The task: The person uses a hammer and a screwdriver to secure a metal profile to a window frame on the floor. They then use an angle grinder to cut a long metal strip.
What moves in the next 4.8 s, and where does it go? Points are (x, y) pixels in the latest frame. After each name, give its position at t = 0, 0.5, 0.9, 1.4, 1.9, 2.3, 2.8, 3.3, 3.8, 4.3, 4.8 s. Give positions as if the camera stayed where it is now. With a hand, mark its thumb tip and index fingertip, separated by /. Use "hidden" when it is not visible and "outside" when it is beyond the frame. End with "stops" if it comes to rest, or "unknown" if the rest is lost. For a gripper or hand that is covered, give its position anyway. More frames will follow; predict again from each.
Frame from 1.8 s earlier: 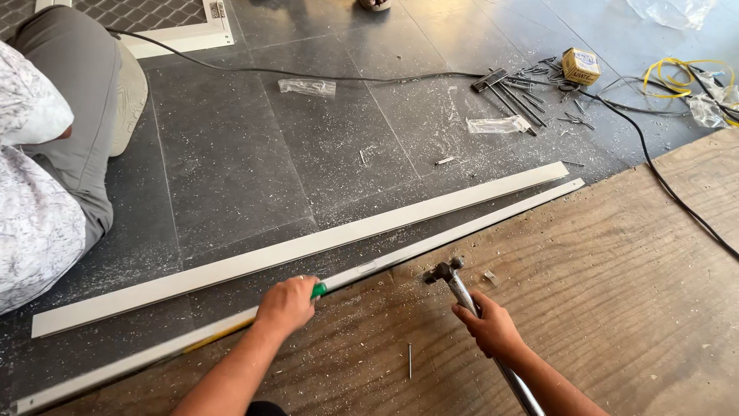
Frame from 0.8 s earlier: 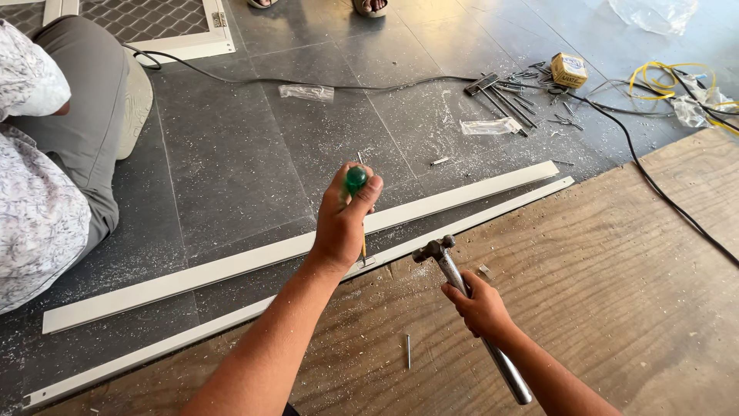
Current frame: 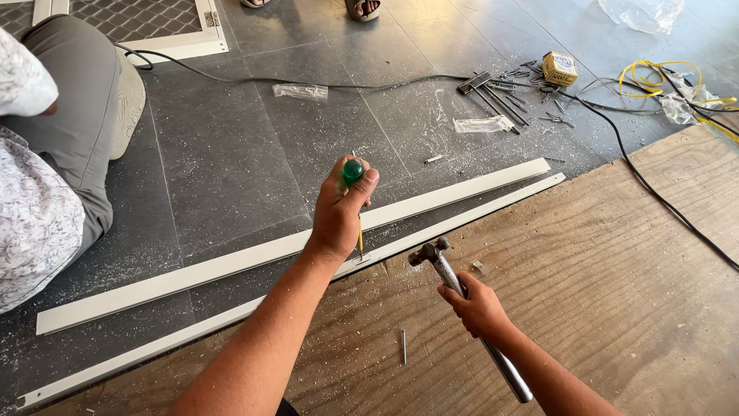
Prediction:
ball-peen hammer with metal handle: (471, 310) (476, 301) (516, 183) (491, 176) (544, 135) (555, 125) (508, 184) (501, 201) (499, 201) (548, 137) (487, 154)
green-handled screwdriver: (357, 208) (372, 183) (395, 184) (396, 192) (398, 192) (394, 190) (396, 189) (374, 188) (381, 179) (390, 182) (392, 177)
left hand: (372, 170)/(371, 183) (393, 177)/(381, 192) (419, 180)/(403, 197) (420, 189)/(403, 203) (424, 194)/(405, 206) (420, 193)/(402, 206) (418, 190)/(404, 202) (403, 171)/(388, 188) (406, 174)/(394, 189) (415, 186)/(397, 197) (417, 188)/(399, 196)
right hand: (439, 288)/(449, 291) (445, 282)/(451, 281) (485, 193)/(503, 179) (475, 178)/(483, 157) (502, 156)/(533, 159) (518, 142)/(545, 148) (493, 191)/(512, 187) (483, 208)/(505, 207) (481, 212)/(501, 210) (501, 158)/(526, 171) (491, 145)/(509, 162)

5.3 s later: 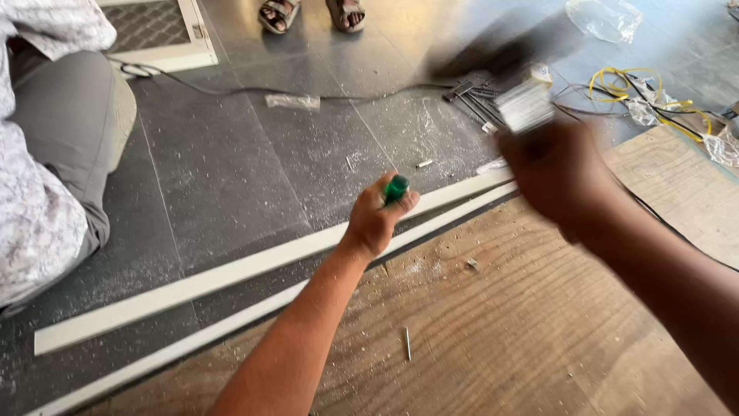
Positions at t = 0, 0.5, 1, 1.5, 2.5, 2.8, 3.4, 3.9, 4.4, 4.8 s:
ball-peen hammer with metal handle: (533, 121) (526, 121) (505, 160) (487, 171) (483, 147) (511, 268) (557, 345) (552, 315) stops
green-handled screwdriver: (394, 192) (398, 199) (390, 192) (385, 187) (371, 193) (375, 211) (453, 260) stops
white metal profile with slot: (381, 251) (381, 251) (381, 251) (381, 251) (381, 251) (381, 251) (381, 251) (357, 214) (457, 94) outside
left hand: (416, 194)/(399, 206) (418, 198)/(405, 211) (413, 193)/(396, 206) (410, 193)/(399, 201) (394, 194)/(381, 206) (361, 180)/(366, 196) (367, 279)/(344, 256) (319, 269)/(310, 249) (389, 187)/(376, 177) (409, 75)/(393, 15)
right hand: (493, 146)/(514, 147) (494, 136)/(512, 129) (482, 170)/(506, 167) (481, 182)/(502, 184) (475, 168)/(493, 169) (475, 250)/(484, 248) (539, 320)/(554, 325) (462, 279)/(472, 259) (397, 189)/(395, 169) (403, 65)/(412, 8)

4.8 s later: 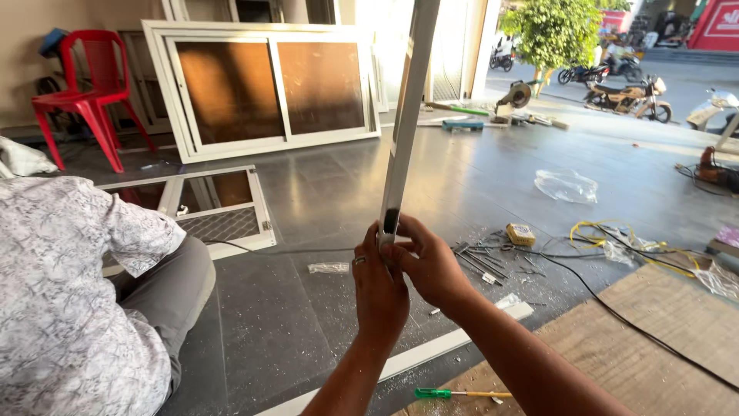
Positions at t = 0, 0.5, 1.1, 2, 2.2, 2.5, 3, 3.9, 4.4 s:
white metal profile with slot: (388, 237) (398, 241) (446, 355) (453, 351) (469, 360) (496, 365) (557, 372) (571, 395) (640, 389)
plain white metal profile: (398, 362) (398, 362) (398, 362) (398, 351) (418, 350) (454, 361) (522, 369) (540, 380) (601, 382)
left hand: (392, 252)/(377, 222) (390, 250)/(380, 222) (355, 380)/(339, 354) (355, 385)/(355, 413) (377, 409)/(368, 414) outside/(395, 397) outside/(454, 401) (487, 415)/(476, 406) (581, 375)/(577, 377)
right hand: (386, 248)/(388, 216) (390, 248)/(391, 219) (447, 356)/(450, 361) (449, 367)/(452, 376) (456, 362)/(458, 373) (472, 356)/(471, 361) (508, 347)/(500, 353) outside outside

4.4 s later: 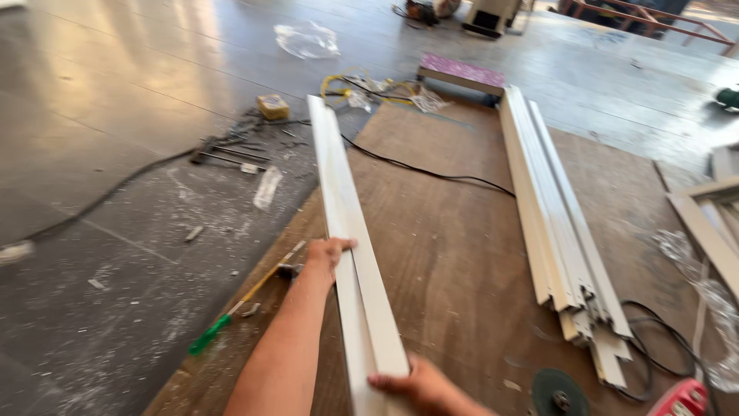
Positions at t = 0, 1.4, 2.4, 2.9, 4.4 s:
white metal profile with slot: (363, 254) (375, 275) (395, 309) (401, 320) (383, 292)
plain white metal profile: (343, 257) (369, 278) (422, 342) (428, 353) (375, 302)
left hand: (354, 242)/(354, 244) (409, 385)/(396, 350) outside/(419, 391) outside/(420, 394) outside/(421, 394)
right hand: (372, 374)/(375, 359) (379, 396)/(380, 363) outside outside outside

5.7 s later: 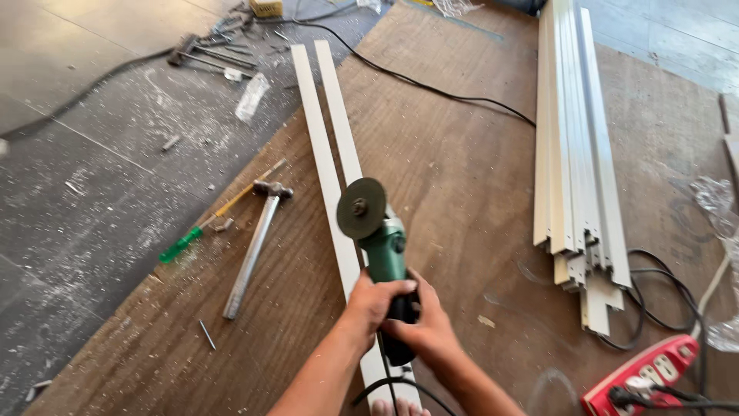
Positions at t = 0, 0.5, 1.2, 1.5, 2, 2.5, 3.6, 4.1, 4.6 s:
green and black angle grinder: (385, 260) (396, 300) (414, 301) (433, 281) (417, 232) (411, 228) stops
left hand: (410, 285)/(397, 272) (410, 333)/(406, 320) (426, 330)/(422, 322) (447, 313)/(432, 299) (424, 243)/(412, 236) (418, 233)/(416, 229) (415, 234)/(415, 234) stops
right hand: (388, 313)/(410, 271) (423, 285)/(397, 295) (425, 288)/(408, 306) (427, 283)/(423, 295) (405, 223)/(410, 240) (398, 218)/(410, 238) (397, 222)/(409, 241) stops

